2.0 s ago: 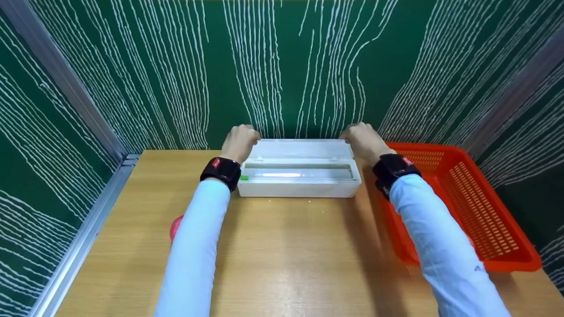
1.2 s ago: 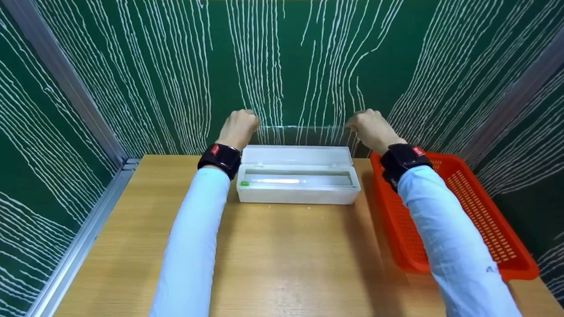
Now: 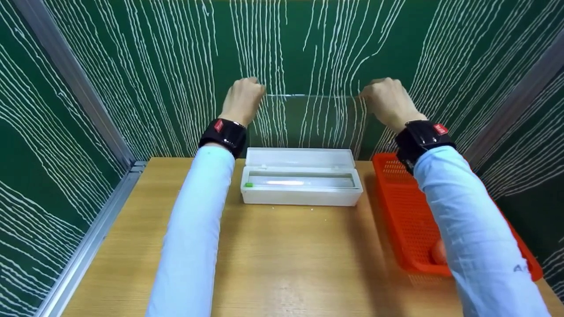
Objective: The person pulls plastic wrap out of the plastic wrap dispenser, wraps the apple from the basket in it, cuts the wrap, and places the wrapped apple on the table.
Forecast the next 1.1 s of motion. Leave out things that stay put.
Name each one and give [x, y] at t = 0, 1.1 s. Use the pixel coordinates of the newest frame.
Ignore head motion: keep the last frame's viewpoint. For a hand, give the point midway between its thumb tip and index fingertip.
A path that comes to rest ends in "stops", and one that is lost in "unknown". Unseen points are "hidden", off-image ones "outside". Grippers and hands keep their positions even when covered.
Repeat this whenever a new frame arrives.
clear plastic wrap sheet: [308, 129] [313, 111]
left hand: [269, 94] [269, 63]
right hand: [377, 95] [397, 62]

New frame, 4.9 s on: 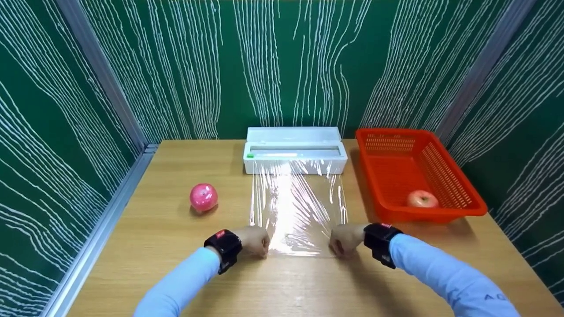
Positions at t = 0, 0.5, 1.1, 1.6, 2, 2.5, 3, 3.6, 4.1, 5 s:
red-yellow apple: [422, 200] [422, 200] [422, 200] [422, 200] [417, 199] [417, 191] [362, 169] [299, 221] [298, 229] [303, 229]
left hand: [274, 254] [273, 253] [281, 243] [291, 245] [290, 251] [287, 253] [288, 253] [288, 255] [295, 245] [312, 233]
right hand: [356, 252] [355, 259] [350, 237] [411, 178] [427, 195] [426, 191] [369, 169] [308, 220] [306, 226] [329, 244]

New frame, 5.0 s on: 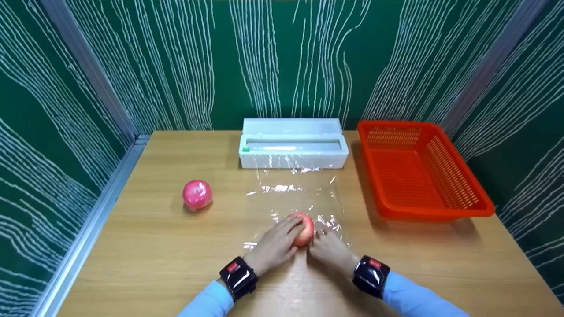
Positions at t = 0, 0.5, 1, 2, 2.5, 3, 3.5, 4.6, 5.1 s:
clear plastic wrap sheet: [294, 203] [298, 201] [297, 198] [298, 189] [295, 187] [294, 184] [294, 183] [289, 184] [293, 177]
red-yellow apple: [301, 229] [302, 227] [301, 224] [299, 218] [295, 210] [293, 200] [292, 198] [292, 196] [295, 189]
left hand: [311, 234] [313, 231] [313, 228] [310, 217] [305, 203] [300, 187] [299, 185] [268, 185] [301, 191]
right hand: [328, 244] [321, 240] [320, 237] [328, 222] [324, 207] [325, 188] [311, 187] [302, 197] [308, 189]

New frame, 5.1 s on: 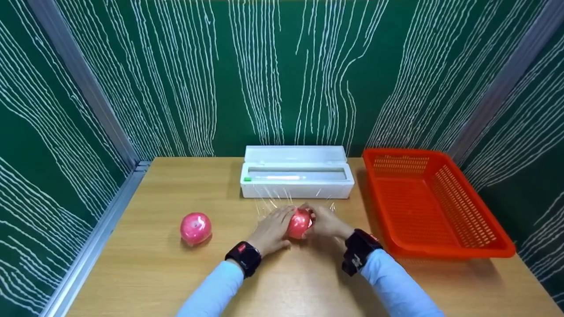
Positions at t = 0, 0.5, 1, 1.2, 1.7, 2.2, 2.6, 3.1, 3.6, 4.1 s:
clear plastic wrap sheet: [297, 210] [295, 202] [295, 196] [296, 192] [296, 190] [296, 187] [296, 188] [294, 189] [291, 191] [290, 195]
red-yellow apple: [299, 223] [297, 216] [296, 210] [295, 206] stops
left hand: [305, 224] [304, 216] [303, 208] [302, 203] [303, 195] [303, 194] [300, 193] [300, 192] [297, 197] [290, 192]
right hand: [313, 222] [314, 208] [312, 210] [312, 205] [313, 197] stops

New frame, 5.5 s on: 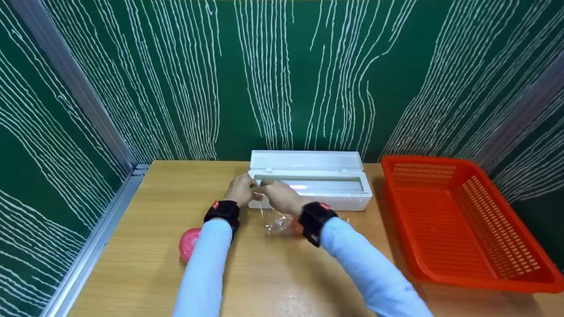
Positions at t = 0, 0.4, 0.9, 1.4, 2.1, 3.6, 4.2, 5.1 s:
right hand: [273, 193] [268, 191] [269, 190] [276, 188] [300, 188] [312, 188] [319, 188] [345, 189]

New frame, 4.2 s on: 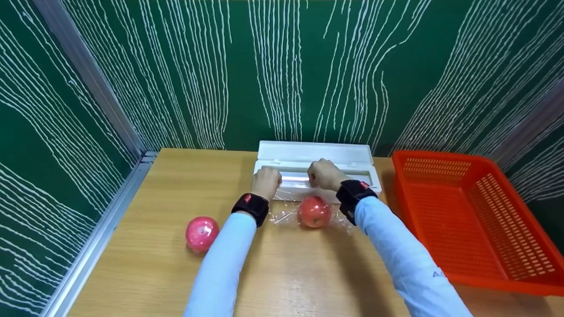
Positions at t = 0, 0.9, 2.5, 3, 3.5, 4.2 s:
clear plastic wrap sheet: [312, 212] [312, 212] [312, 212] [320, 204] [325, 213] [326, 219]
red-yellow apple: [315, 212] [315, 212] [315, 212] [328, 208] [327, 215] [324, 226]
left hand: [286, 183] [286, 181] [289, 174] [346, 211] [337, 205] [331, 216]
right hand: [327, 181] [354, 183] [378, 187] [356, 229] [341, 247] [346, 225]

